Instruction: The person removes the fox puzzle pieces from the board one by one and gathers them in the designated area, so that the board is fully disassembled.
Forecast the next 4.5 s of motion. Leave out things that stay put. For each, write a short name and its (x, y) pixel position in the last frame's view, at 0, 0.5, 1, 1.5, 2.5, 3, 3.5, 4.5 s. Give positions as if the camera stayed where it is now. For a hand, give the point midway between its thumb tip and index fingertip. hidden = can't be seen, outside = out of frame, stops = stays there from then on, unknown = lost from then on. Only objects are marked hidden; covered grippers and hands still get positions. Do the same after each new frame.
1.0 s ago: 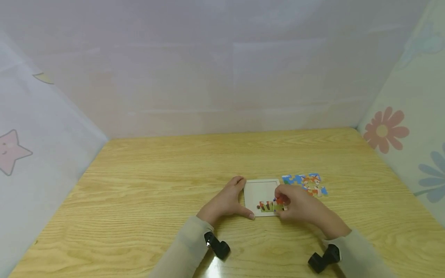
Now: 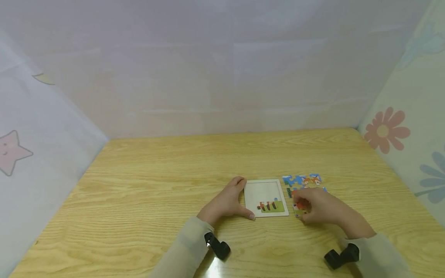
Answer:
right hand: (294, 212) (292, 210) (290, 210) (279, 200) (259, 210) stops

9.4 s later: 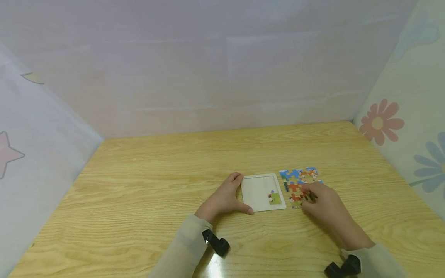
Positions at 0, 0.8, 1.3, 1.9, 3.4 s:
right hand: (297, 197) (299, 202) (299, 203) (298, 193) (265, 199)

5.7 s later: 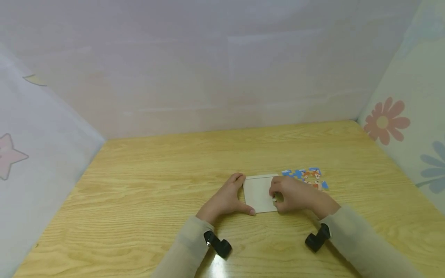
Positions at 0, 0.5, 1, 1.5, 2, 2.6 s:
green grass corner puzzle piece: (278, 198) (282, 198) (292, 197) (304, 196) (318, 197) (331, 199)
right hand: (270, 202) (273, 201) (281, 200) (292, 197) (304, 199) (317, 201)

